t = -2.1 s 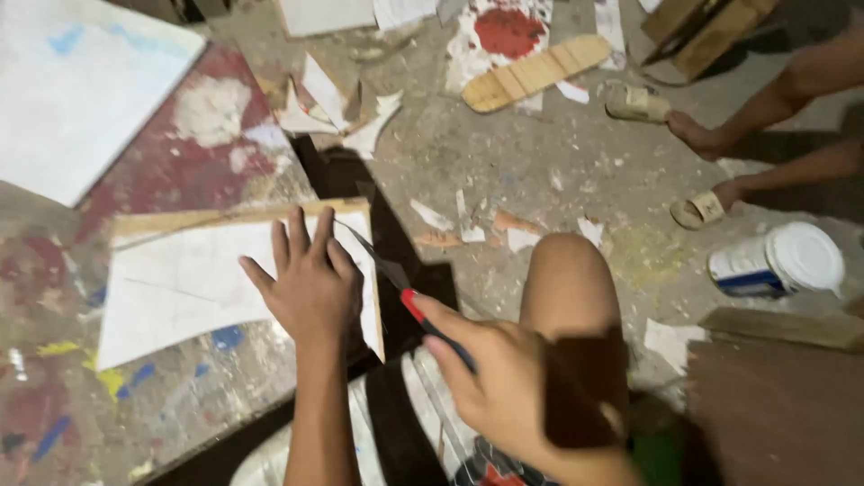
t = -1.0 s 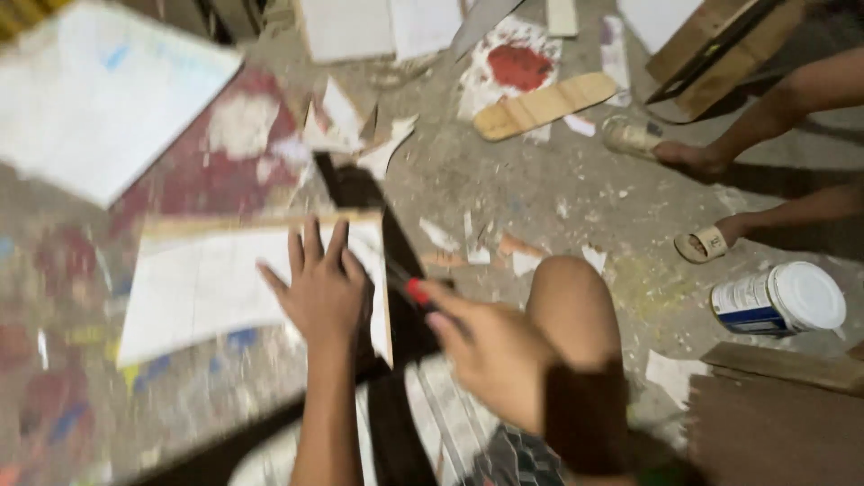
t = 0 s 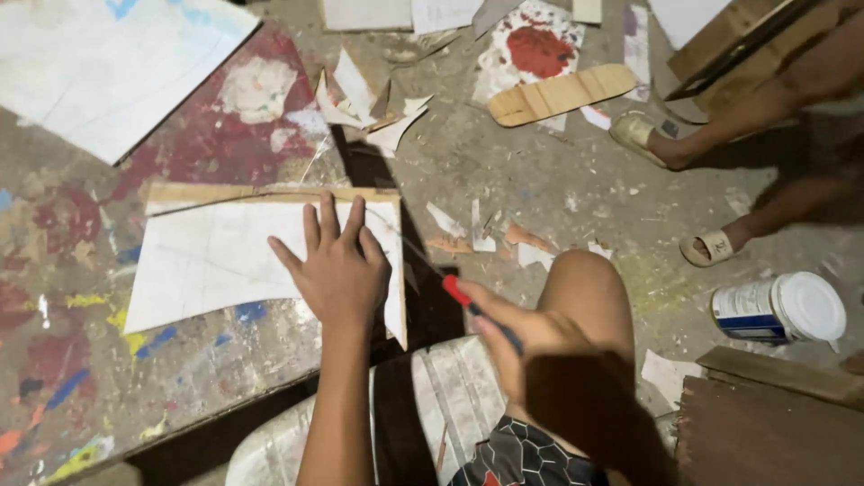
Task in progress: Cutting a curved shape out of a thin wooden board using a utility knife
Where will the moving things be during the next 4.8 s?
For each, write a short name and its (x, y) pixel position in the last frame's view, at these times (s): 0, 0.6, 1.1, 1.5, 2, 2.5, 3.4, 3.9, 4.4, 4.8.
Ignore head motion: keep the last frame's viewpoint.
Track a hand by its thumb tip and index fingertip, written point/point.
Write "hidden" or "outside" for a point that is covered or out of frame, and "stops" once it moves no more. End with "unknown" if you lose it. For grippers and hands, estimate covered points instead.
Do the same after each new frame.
white thin wooden board: (266, 259) (259, 263) (257, 263) (260, 255) (266, 254) (260, 258) (265, 255) (255, 275) (264, 270) (259, 267)
red and black handled knife: (456, 289) (421, 268) (384, 231) (458, 234) (455, 237) (437, 237) (402, 239) (394, 247) (428, 264) (415, 254)
left hand: (365, 232)/(359, 199) (357, 233)/(357, 201) (357, 240)/(356, 209) (358, 233)/(354, 200) (362, 233)/(357, 201) (358, 231)/(355, 200) (363, 234)/(363, 204) (347, 238)/(337, 209) (347, 239)/(321, 207) (371, 239)/(355, 198)
right hand: (482, 321)/(464, 279) (426, 289)/(414, 256) (388, 235)/(378, 218) (477, 250)/(456, 220) (473, 251)/(450, 225) (442, 246)/(420, 231) (409, 250)/(400, 231) (405, 267)/(385, 238) (445, 300)/(426, 253) (441, 286)/(415, 244)

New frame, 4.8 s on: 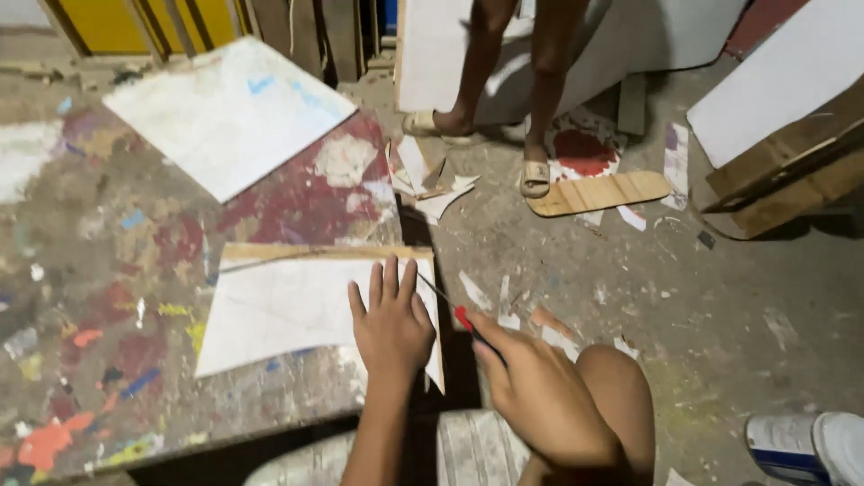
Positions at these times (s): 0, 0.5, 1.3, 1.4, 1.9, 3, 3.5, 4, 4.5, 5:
red and black handled knife: (463, 319) (471, 310) (422, 283) (416, 282) (475, 329) (508, 319) (440, 290) (473, 317) (436, 284) (439, 285)
right hand: (482, 350)/(463, 310) (485, 329)/(474, 298) (425, 287)/(420, 279) (418, 288)/(413, 282) (488, 359)/(473, 326) (530, 351)/(515, 313) (448, 297)/(440, 285) (496, 333)/(478, 313) (434, 286)/(425, 277) (446, 284)/(437, 275)

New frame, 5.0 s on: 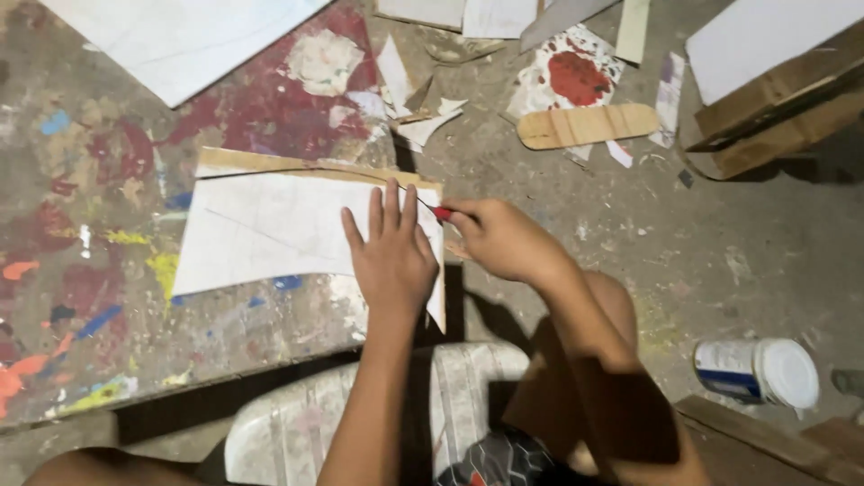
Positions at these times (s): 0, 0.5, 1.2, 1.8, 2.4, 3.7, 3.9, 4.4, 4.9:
white thin wooden board: (313, 229) (310, 228) (305, 224) (315, 218) (309, 245) (304, 255) stops
red and black handled knife: (443, 213) (471, 231) (506, 256) (447, 217) (443, 216) (463, 248) (544, 270) (562, 290) (507, 261)
left hand: (418, 227)/(412, 188) (416, 226)/(410, 186) (418, 230)/(409, 187) (421, 225)/(418, 182) (407, 243)/(394, 200) (408, 233)/(400, 187) (406, 229)/(397, 186) (416, 234)/(408, 188) (414, 238)/(421, 202)
right hand: (452, 212)/(440, 202) (492, 238)/(468, 220) (531, 268)/(504, 243) (453, 230)/(450, 212) (472, 232)/(458, 207) (485, 286)/(460, 243) (596, 320)/(561, 257) (620, 337)/(585, 291) (537, 286)/(514, 249)

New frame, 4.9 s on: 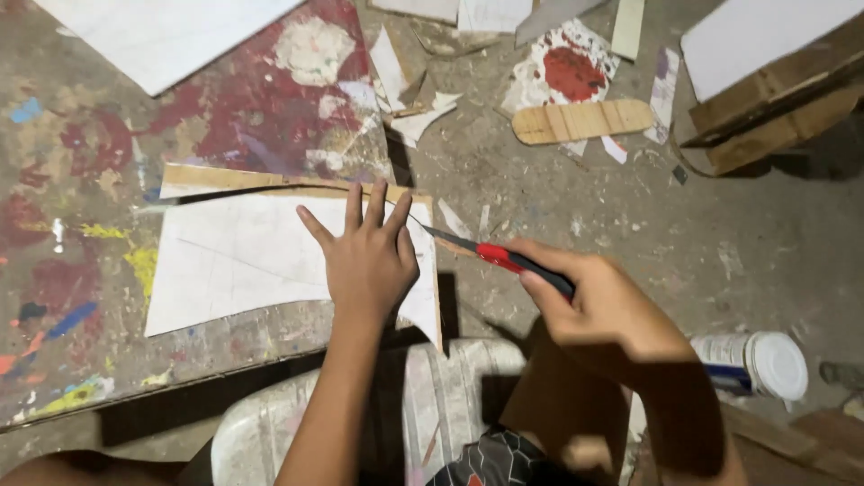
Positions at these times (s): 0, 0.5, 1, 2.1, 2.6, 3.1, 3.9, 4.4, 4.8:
white thin wooden board: (294, 254) (292, 255) (293, 252) (307, 255) (306, 248) (301, 286) (305, 273) (308, 278) (317, 268)
red and black handled knife: (497, 255) (433, 233) (435, 230) (450, 243) (532, 308) (504, 274) (463, 241) (449, 238) (462, 249)
left hand: (403, 233)/(410, 196) (400, 228)/(409, 197) (400, 229)/(409, 195) (419, 244)/(421, 199) (419, 243)/(418, 194) (398, 240)/(371, 195) (407, 237)/(404, 192) (407, 238)/(409, 196) (419, 244)/(423, 203)
right hand: (528, 280)/(504, 242) (447, 253)/(439, 226) (454, 236)/(445, 218) (460, 261)/(453, 234) (574, 372)/(563, 320) (543, 320)/(526, 267) (490, 266)/(468, 231) (465, 248)/(454, 226) (479, 260)/(469, 237)

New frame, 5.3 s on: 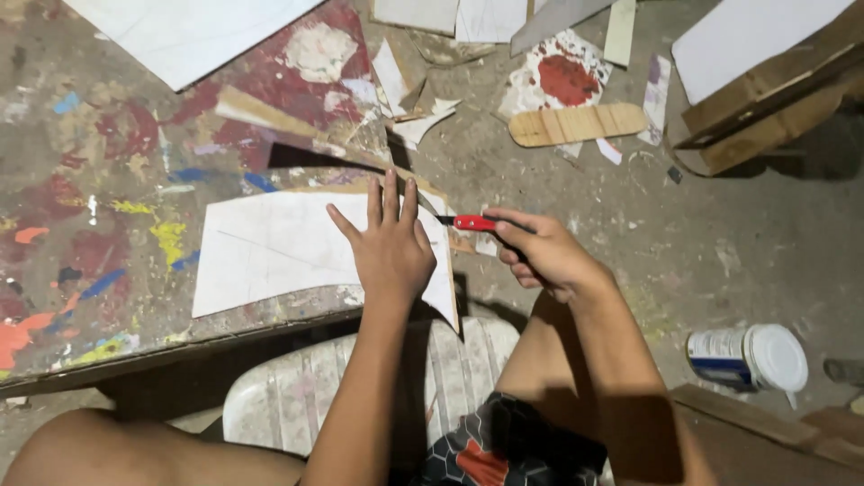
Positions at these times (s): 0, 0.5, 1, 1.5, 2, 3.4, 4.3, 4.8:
white thin wooden board: (324, 246) (323, 245) (324, 241) (324, 245) (315, 270) (312, 265) (320, 253) (314, 251)
red and black handled knife: (471, 223) (437, 228) (442, 222) (534, 294) (511, 273) (465, 240) (484, 254) (458, 230)
left hand: (416, 221)/(413, 182) (418, 226)/(405, 186) (410, 222)/(398, 182) (413, 226)/(401, 180) (410, 230)/(390, 188) (410, 226)/(399, 184) (420, 227)/(414, 181) (408, 219)/(392, 177)
right hand: (498, 224)/(489, 211) (442, 265)/(434, 226) (458, 261)/(443, 225) (570, 340)/(554, 297) (550, 327)/(531, 287) (498, 280)/(466, 234) (501, 301)/(486, 251) (474, 270)/(460, 230)

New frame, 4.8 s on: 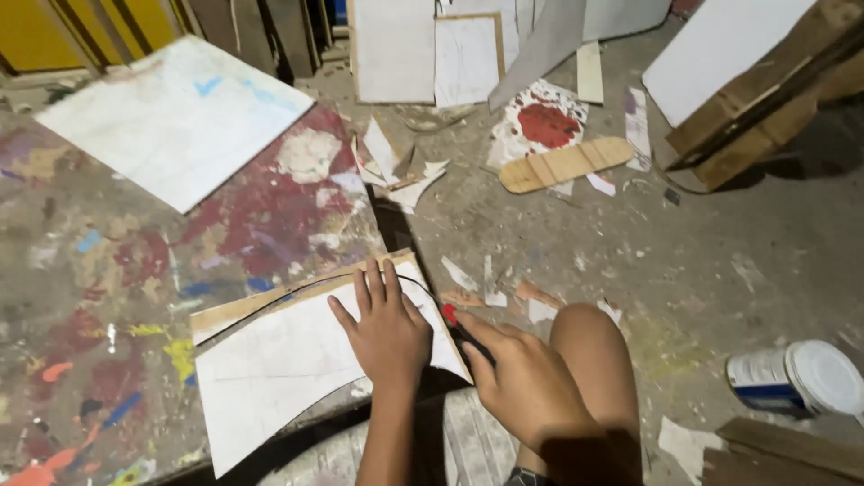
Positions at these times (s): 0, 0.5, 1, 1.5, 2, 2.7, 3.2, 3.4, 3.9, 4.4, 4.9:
white thin wooden board: (319, 346) (310, 323) (313, 324) (310, 328) (309, 330) (314, 326) (314, 347) (314, 347) (320, 343) (328, 352) (305, 359)
red and black handled knife: (450, 313) (435, 293) (421, 279) (463, 311) (464, 308) (433, 293) (411, 272) (420, 283) (460, 287) (421, 280) (402, 277)
left hand: (406, 299)/(386, 262) (401, 287)/(397, 249) (401, 288)/(403, 252) (402, 284)/(394, 246) (402, 284)/(392, 246) (403, 286)/(399, 250) (405, 290)/(388, 255) (402, 286)/(384, 252) (407, 286)/(395, 253) (411, 297)/(394, 259) (395, 286)/(386, 247)
right hand: (470, 352)/(452, 312) (456, 330)/(432, 290) (427, 293)/(417, 276) (500, 351)/(471, 298) (502, 352)/(476, 301) (451, 322)/(437, 294) (424, 289)/(413, 268) (437, 310)/(422, 285) (473, 318)/(455, 285) (427, 291)/(417, 270) (417, 294)/(404, 273)

